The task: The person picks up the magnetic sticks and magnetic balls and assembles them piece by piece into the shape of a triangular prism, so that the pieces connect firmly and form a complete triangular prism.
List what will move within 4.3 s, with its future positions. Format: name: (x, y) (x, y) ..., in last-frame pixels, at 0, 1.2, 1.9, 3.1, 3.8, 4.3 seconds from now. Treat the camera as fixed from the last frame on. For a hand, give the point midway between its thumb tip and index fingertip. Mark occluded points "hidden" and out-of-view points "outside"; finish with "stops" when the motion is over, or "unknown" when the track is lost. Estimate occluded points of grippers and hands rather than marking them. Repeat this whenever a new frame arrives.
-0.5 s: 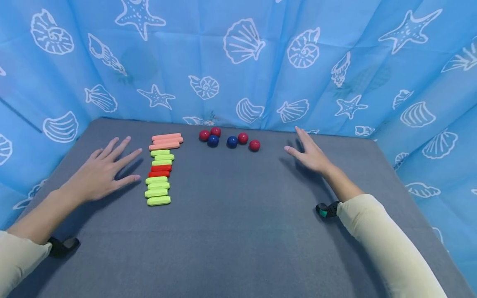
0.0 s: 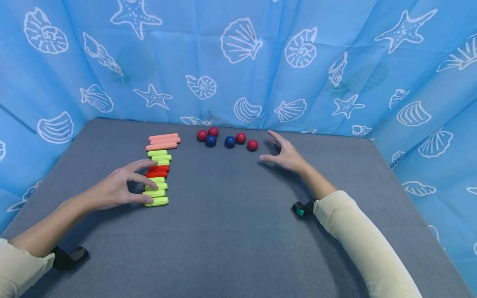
red magnetic ball: (252, 146) (252, 148) (256, 171) (254, 178) stops
lime green magnetic stick: (157, 201) (163, 198) (213, 176) (239, 177) stops
left hand: (160, 196) (165, 200) (215, 177) (223, 152) (215, 140) (217, 148)
right hand: (270, 144) (260, 142) (263, 166) (260, 174) stops

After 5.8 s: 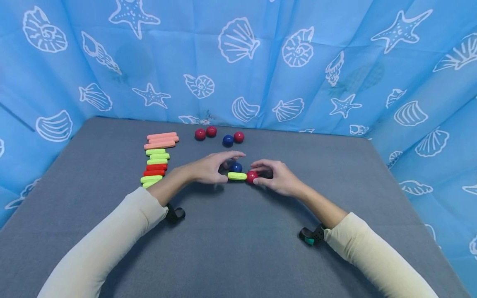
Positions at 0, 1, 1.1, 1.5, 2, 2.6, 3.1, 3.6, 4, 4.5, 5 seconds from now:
red magnetic ball: (252, 177) (251, 176) (252, 177) (249, 181) (247, 184) stops
blue magnetic ball: (236, 167) (220, 173) (221, 172) (223, 164) (231, 160) stops
lime green magnetic stick: hidden hidden hidden hidden (151, 192) (152, 193) (182, 191) (226, 181) (232, 180) stops
left hand: (241, 170) (229, 175) (229, 173) (231, 164) (201, 168) (154, 194) (185, 189) (227, 176) (233, 175) (226, 179) (173, 178)
right hand: (257, 174) (256, 174) (255, 173) (254, 176) (252, 179) stops

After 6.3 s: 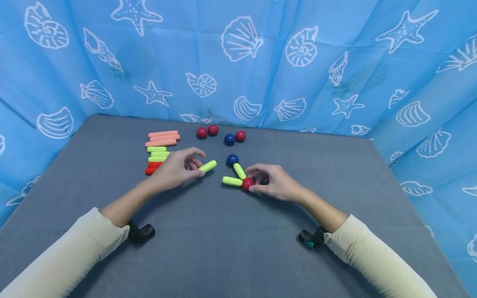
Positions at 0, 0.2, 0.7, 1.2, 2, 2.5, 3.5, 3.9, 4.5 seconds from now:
lime green magnetic stick: (208, 166) (217, 165) (225, 164) stops
blue magnetic ball: (229, 140) (229, 140) (229, 140) (229, 140) (230, 139) (224, 144) (216, 177) stops
left hand: (209, 166) (218, 164) (227, 163) (227, 160) (235, 133) (231, 139) (224, 174) (224, 171) (227, 170)

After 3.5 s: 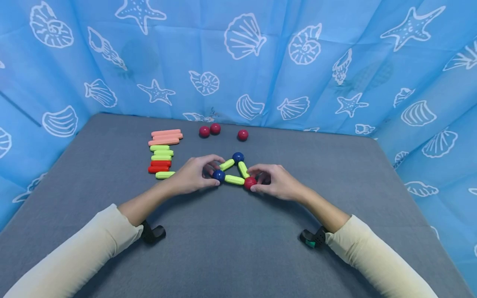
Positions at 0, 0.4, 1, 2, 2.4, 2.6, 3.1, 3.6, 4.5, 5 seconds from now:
lime green magnetic stick: (165, 175) (165, 175) (165, 175) (165, 175) (165, 175) (165, 175) (167, 175) (168, 176) (232, 150) (238, 148)
left hand: (226, 173) (227, 169) (229, 169) (232, 170) (233, 172) (231, 172) (186, 170) (179, 177) (239, 146) (245, 145)

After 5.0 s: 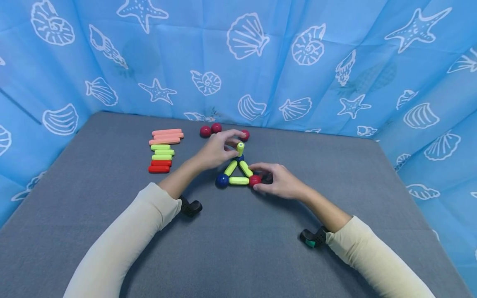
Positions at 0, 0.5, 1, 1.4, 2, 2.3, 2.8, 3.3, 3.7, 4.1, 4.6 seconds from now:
red magnetic stick: (159, 169) (159, 169) (161, 169) (162, 170) (191, 171) (218, 170) (223, 172) stops
red magnetic ball: (206, 132) (206, 132) (206, 132) (206, 132) (206, 132) (206, 132) (206, 132) (206, 132) (206, 132) (204, 129) (224, 131)
left hand: (247, 146) (246, 148) (209, 151) (170, 166) (200, 168) (226, 166) (231, 168) (224, 160) (213, 125) (213, 126) (232, 124)

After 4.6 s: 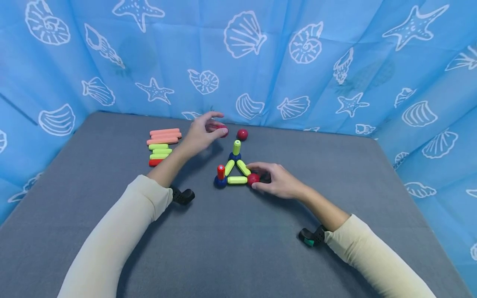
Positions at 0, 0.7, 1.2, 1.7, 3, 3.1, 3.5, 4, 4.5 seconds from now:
red magnetic ball: (222, 130) (238, 137) stops
red magnetic ball: (212, 127) (212, 127) (212, 127) (214, 128) (221, 162) stops
left hand: (230, 123) (246, 130) (226, 120) (223, 125) (228, 161) (227, 161) (215, 157) (156, 133) (154, 139)

